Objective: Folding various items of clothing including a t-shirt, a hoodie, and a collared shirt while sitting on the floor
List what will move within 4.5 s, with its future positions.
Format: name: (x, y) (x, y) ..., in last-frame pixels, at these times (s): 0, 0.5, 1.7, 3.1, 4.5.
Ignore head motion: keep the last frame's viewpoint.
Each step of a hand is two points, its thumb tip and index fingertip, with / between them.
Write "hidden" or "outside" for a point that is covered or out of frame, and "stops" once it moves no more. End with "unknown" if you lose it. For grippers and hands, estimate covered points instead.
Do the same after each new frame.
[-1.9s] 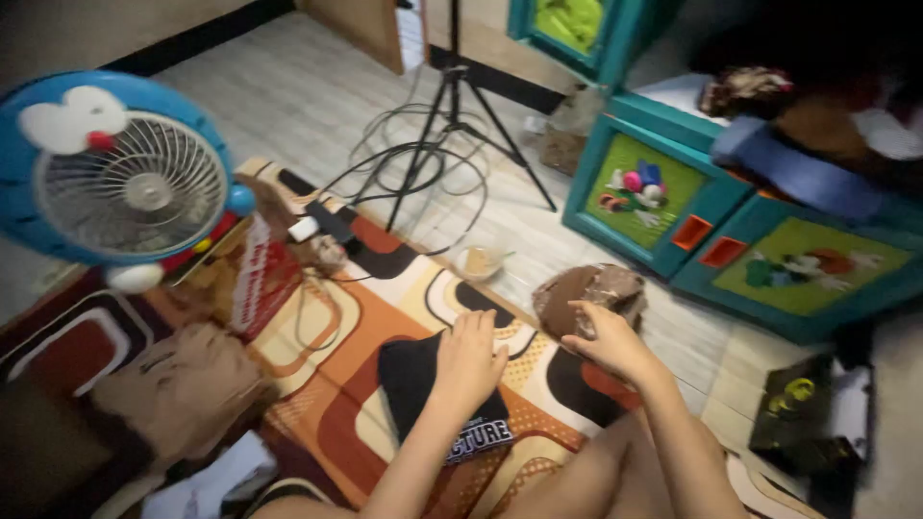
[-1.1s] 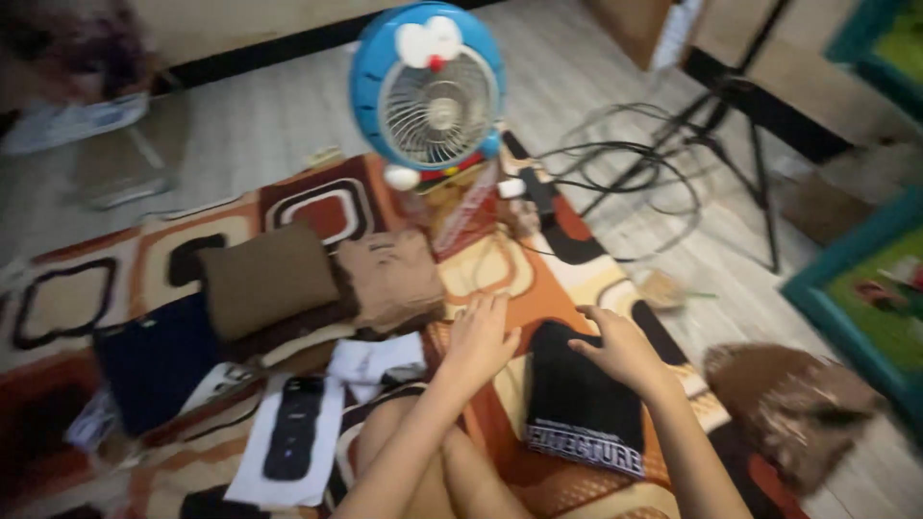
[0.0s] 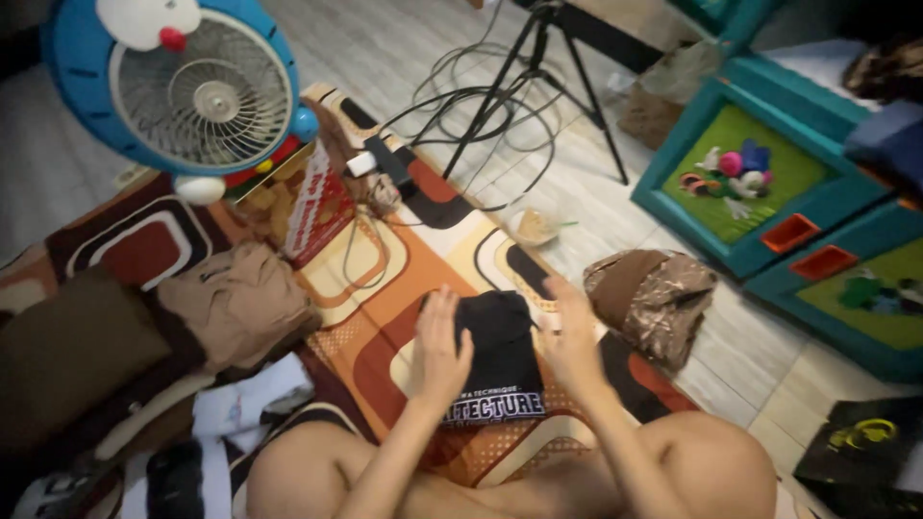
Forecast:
black printed t-shirt: (495, 356) (495, 356) (490, 355) (571, 321) (854, 295)
left hand: (465, 332)/(457, 294) (475, 356)/(457, 320) (454, 337)/(442, 321) (491, 151)/(426, 75) outside/(658, 1)
right hand: (542, 319)/(547, 280) (481, 355)/(484, 318) (533, 319)/(530, 301) outside (894, 261)/(812, 263)

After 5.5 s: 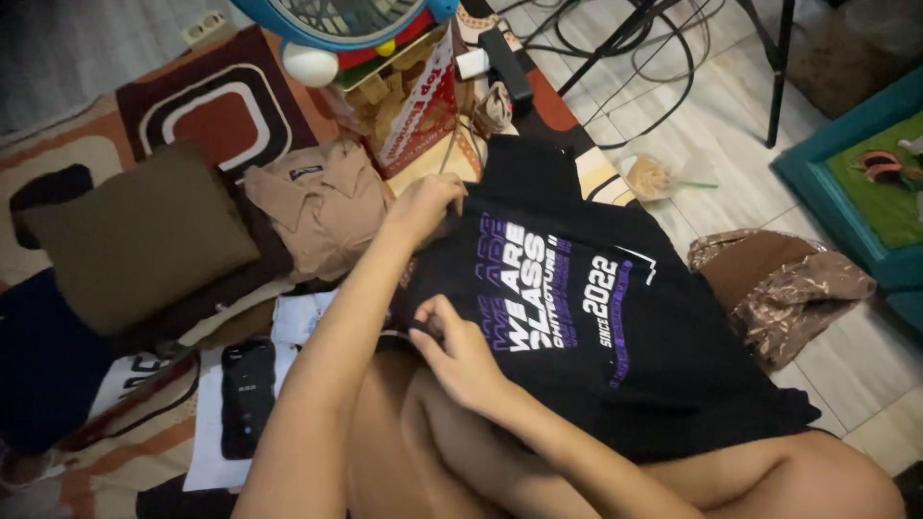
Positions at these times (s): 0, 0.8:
left hand: (448, 198)/(457, 212) (464, 271)/(468, 271)
right hand: (415, 335)/(419, 325) (504, 363)/(502, 325)

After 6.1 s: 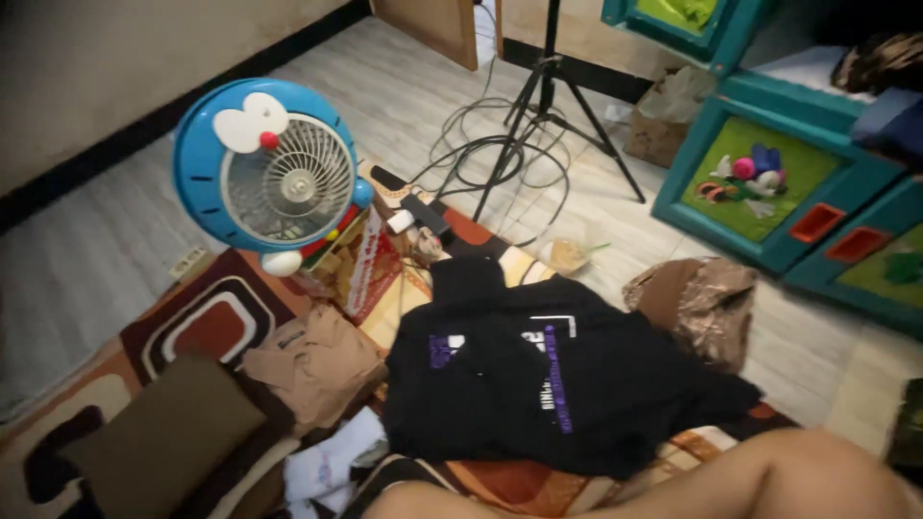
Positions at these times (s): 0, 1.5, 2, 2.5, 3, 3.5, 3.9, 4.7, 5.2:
black printed t-shirt: (541, 368) (541, 368) (541, 368) (541, 368) (516, 365) (509, 358) (516, 356) (528, 360) (525, 359)

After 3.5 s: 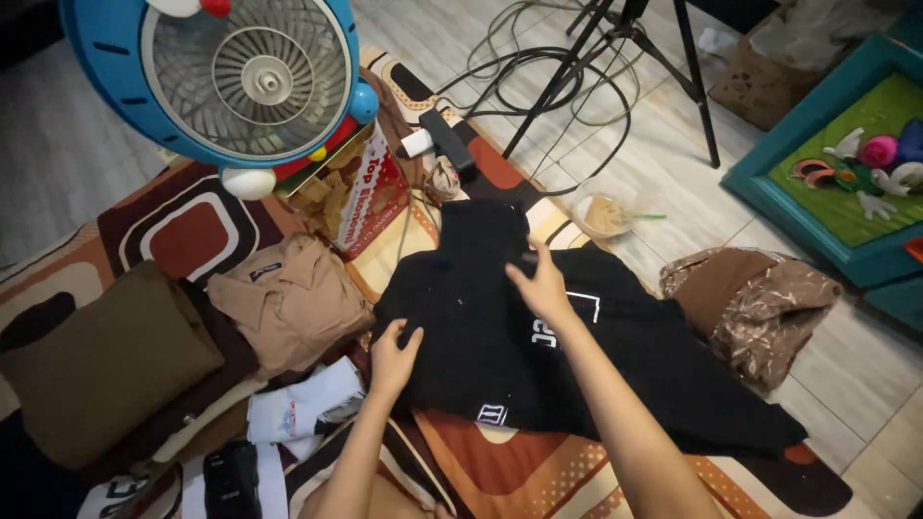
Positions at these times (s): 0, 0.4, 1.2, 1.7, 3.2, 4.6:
black printed t-shirt: (526, 346) (535, 345) (546, 346) (545, 348) (545, 369) (560, 384)
left hand: (419, 327)/(409, 323) (400, 357)/(393, 354) (380, 357)/(374, 356) (377, 382)/(375, 371) (461, 387)/(443, 350) (459, 404)/(447, 360)
right hand: (506, 267)/(527, 239) (584, 370)/(591, 360) (717, 397)/(728, 387) (757, 391)/(768, 398) (627, 372)/(620, 361) (521, 489)/(503, 487)

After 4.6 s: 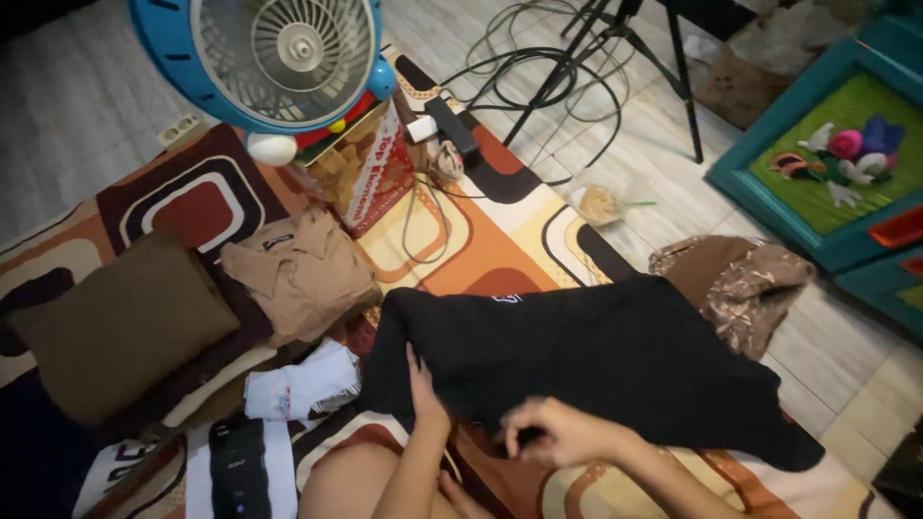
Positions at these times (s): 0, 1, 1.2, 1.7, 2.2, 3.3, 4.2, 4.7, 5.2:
black printed t-shirt: (562, 360) (556, 371) (557, 374) (562, 375) (554, 379) (557, 376) (561, 373) (559, 371) (565, 377)
left hand: (463, 383)/(451, 342) (394, 360)/(382, 354) (385, 366)/(379, 368) (405, 343)/(390, 360) (396, 299)/(384, 302) (403, 291)/(392, 303) (410, 361)/(391, 366) (411, 399)/(392, 385) (390, 395)/(413, 375)
right hand: (532, 451)/(515, 449) (695, 357)/(684, 332) (737, 383)/(728, 357) (777, 386)/(770, 398) (765, 345)/(765, 349) (736, 339)/(748, 336) (750, 395)/(778, 380) (659, 406)/(649, 380) (479, 433)/(470, 424)

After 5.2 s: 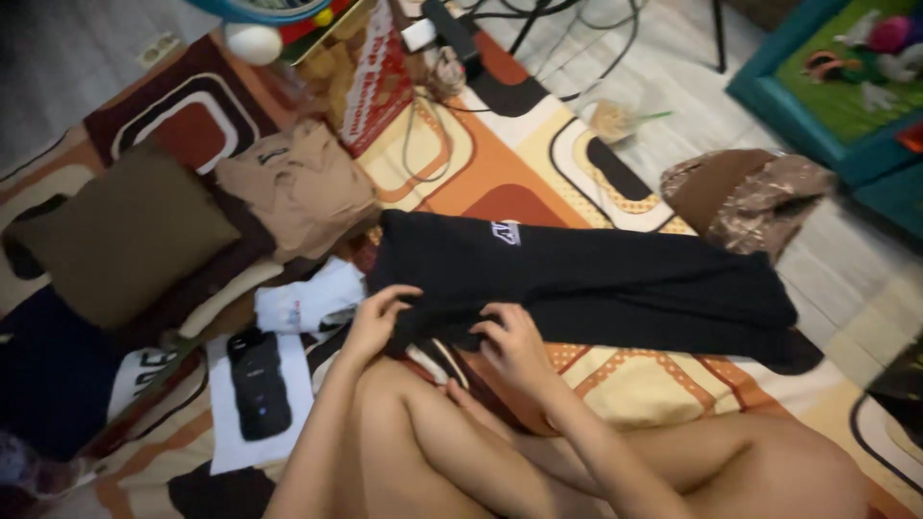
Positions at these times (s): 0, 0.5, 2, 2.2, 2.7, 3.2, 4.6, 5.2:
black printed t-shirt: (570, 285) (570, 285) (574, 283) (574, 283) (574, 283) (574, 283) (570, 291) (518, 283)
left hand: (397, 308)/(419, 289) (426, 300)/(417, 298) (463, 289)/(464, 243) (473, 288)/(466, 243) (485, 288)/(467, 242) (480, 289)/(465, 243) (568, 282)/(563, 247) (553, 256)/(578, 257)
right hand: (485, 341)/(476, 332) (501, 265)/(517, 244) (475, 289)/(474, 245) (515, 286)/(527, 244) (615, 280)/(636, 246) (679, 277)/(707, 251) (752, 316)/(736, 326) (593, 324)/(618, 286)

